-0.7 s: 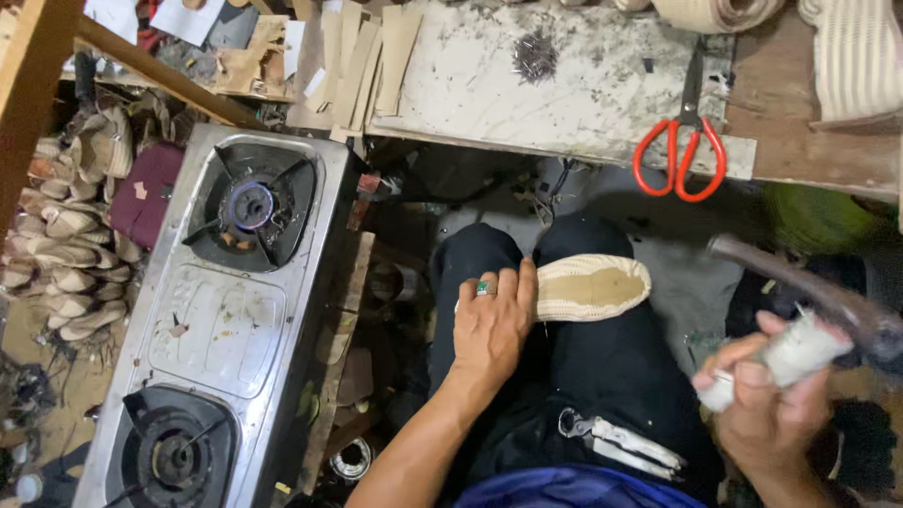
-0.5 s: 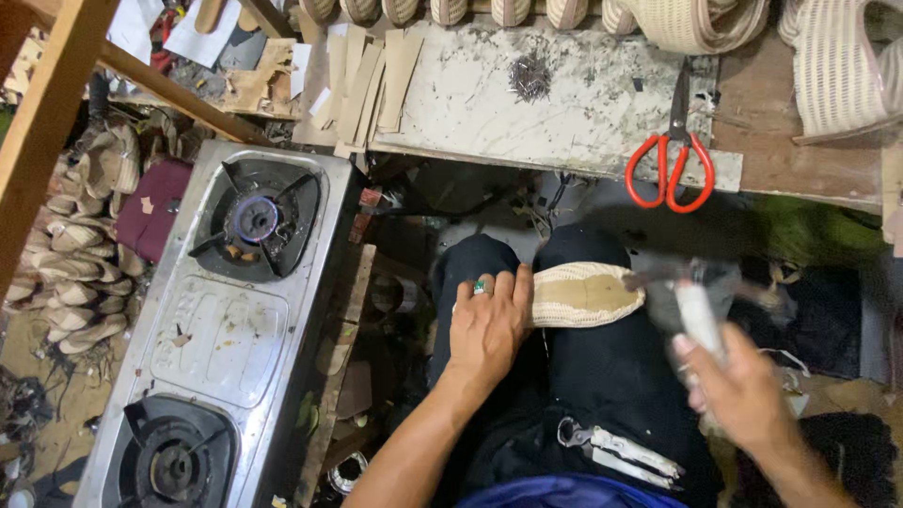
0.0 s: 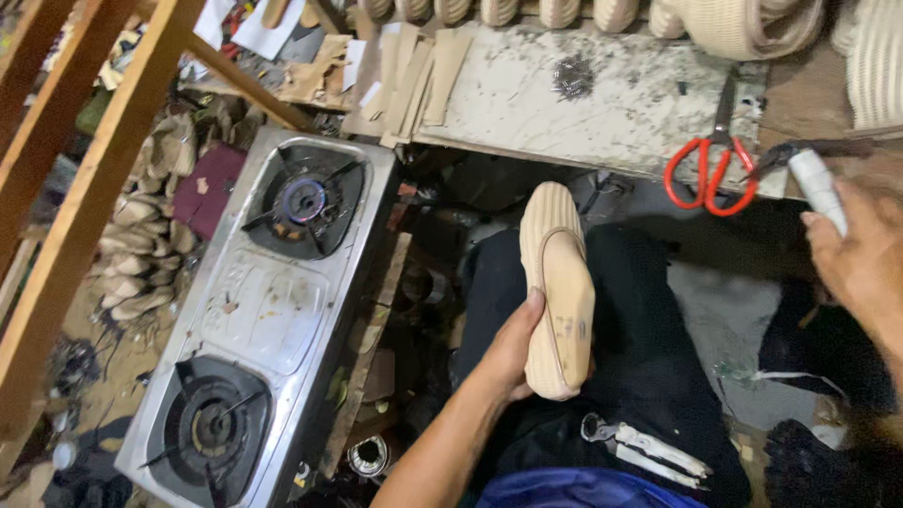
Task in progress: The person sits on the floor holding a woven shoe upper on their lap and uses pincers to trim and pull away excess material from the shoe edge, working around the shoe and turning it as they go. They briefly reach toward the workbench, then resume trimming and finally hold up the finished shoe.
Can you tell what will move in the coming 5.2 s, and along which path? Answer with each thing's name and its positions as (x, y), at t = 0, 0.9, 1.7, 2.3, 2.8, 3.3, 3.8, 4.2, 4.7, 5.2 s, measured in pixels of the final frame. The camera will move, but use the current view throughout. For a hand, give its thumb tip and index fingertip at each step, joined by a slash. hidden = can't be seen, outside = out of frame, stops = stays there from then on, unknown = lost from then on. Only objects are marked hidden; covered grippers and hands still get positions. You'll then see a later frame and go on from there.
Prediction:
beige woven shoe on a last: (556, 289) (541, 299) (581, 328) (569, 320) (584, 312) (573, 304) (558, 299) (573, 319) (603, 424) (634, 400)
hammer with white wrapped handle: (815, 183) (824, 209) stops
pincers with white wrapped handles: (641, 447) (610, 441) (658, 388) (684, 370) (651, 143) (654, 124) (648, 169) stops
left hand: (534, 290)/(580, 297) (505, 280)/(571, 293) (525, 371)/(513, 306) (516, 360)/(502, 301) (521, 342)/(511, 295) (515, 324)/(507, 290) (506, 305)/(503, 281) (514, 345)/(509, 314) (554, 464)/(559, 399) (643, 482)/(602, 387)
right hand: (815, 221)/(837, 190) (621, 461)/(618, 415) (673, 412)/(646, 380) (696, 398)/(681, 349) (670, 176)/(665, 159) (651, 145)/(675, 120) (589, 293)/(591, 260) (596, 349)/(600, 313) (771, 367)/(778, 348) outside

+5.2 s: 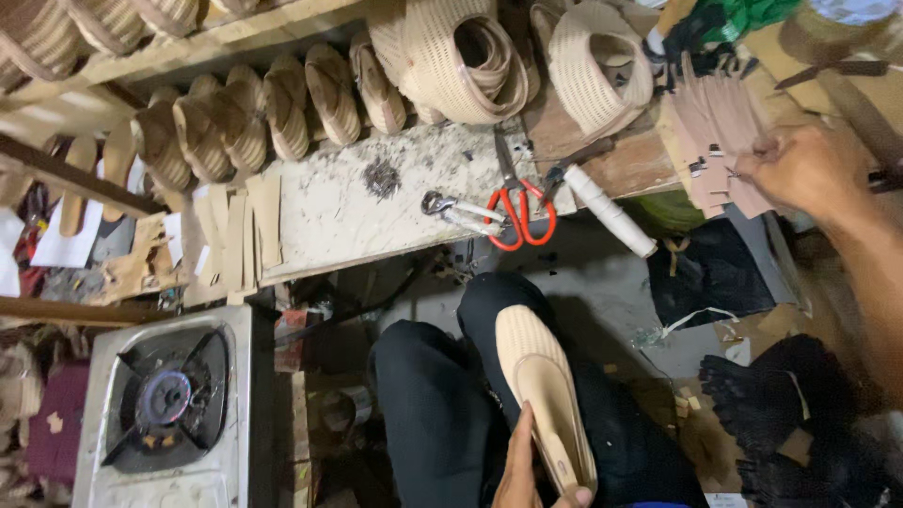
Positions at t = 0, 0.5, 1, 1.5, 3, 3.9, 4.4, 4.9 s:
beige woven shoe on a last: (545, 402) (559, 412) (558, 416) (558, 416) (555, 411) (478, 492) outside (486, 493)
pinkish strap with buckle: hidden (753, 106) (541, 398) (560, 410) (570, 434) outside outside outside
left hand: (578, 474)/(520, 404) (581, 493)/(532, 418) (518, 403)/(530, 388) (500, 407)/(516, 423) (528, 438)/(529, 450) (476, 503)/(490, 483) outside (494, 500)/(504, 474)
right hand: (734, 159)/(754, 149) (764, 136)/(773, 130) (593, 404)/(572, 382) (617, 426)/(619, 424) (611, 455)/(608, 458) outside outside outside/(568, 498)

